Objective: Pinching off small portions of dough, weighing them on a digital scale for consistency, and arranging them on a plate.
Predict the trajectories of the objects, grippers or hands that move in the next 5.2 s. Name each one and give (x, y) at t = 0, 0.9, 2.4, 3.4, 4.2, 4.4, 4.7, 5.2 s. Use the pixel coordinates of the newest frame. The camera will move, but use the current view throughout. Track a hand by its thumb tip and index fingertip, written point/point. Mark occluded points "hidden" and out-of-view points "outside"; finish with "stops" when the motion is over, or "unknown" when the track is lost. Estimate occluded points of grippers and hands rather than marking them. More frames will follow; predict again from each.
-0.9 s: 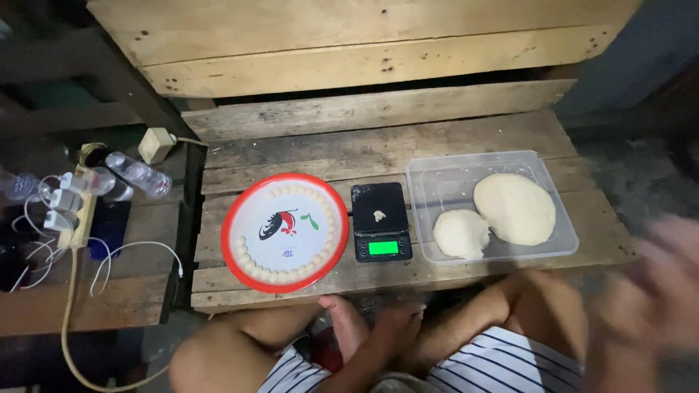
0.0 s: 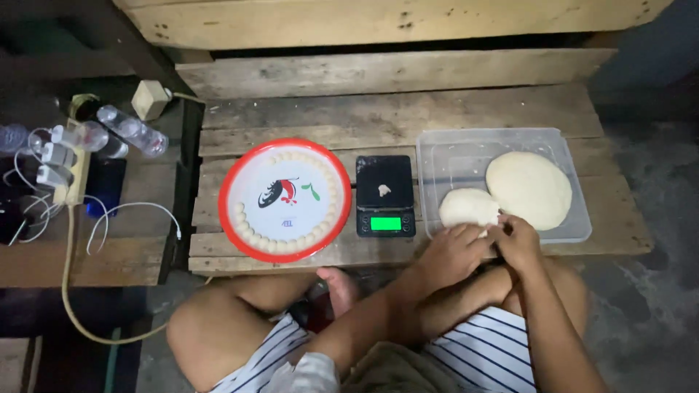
small pinch of dough: hidden hidden (438, 218) (396, 250) (389, 247) (386, 252) (385, 252) (391, 253)
left hand: (487, 250)/(489, 242) (489, 229)/(499, 211) (426, 279)/(428, 260) (402, 255)/(392, 248) (390, 247)/(385, 244) (389, 255)/(389, 262) (382, 260)/(383, 264) (385, 264)/(384, 248)
right hand: (491, 228)/(500, 221) (494, 236)/(497, 235) (439, 227)/(438, 219) (408, 250)/(412, 231) (397, 255)/(391, 246) (396, 256)/(389, 249) (394, 254)/(389, 238) (397, 261)/(391, 259)

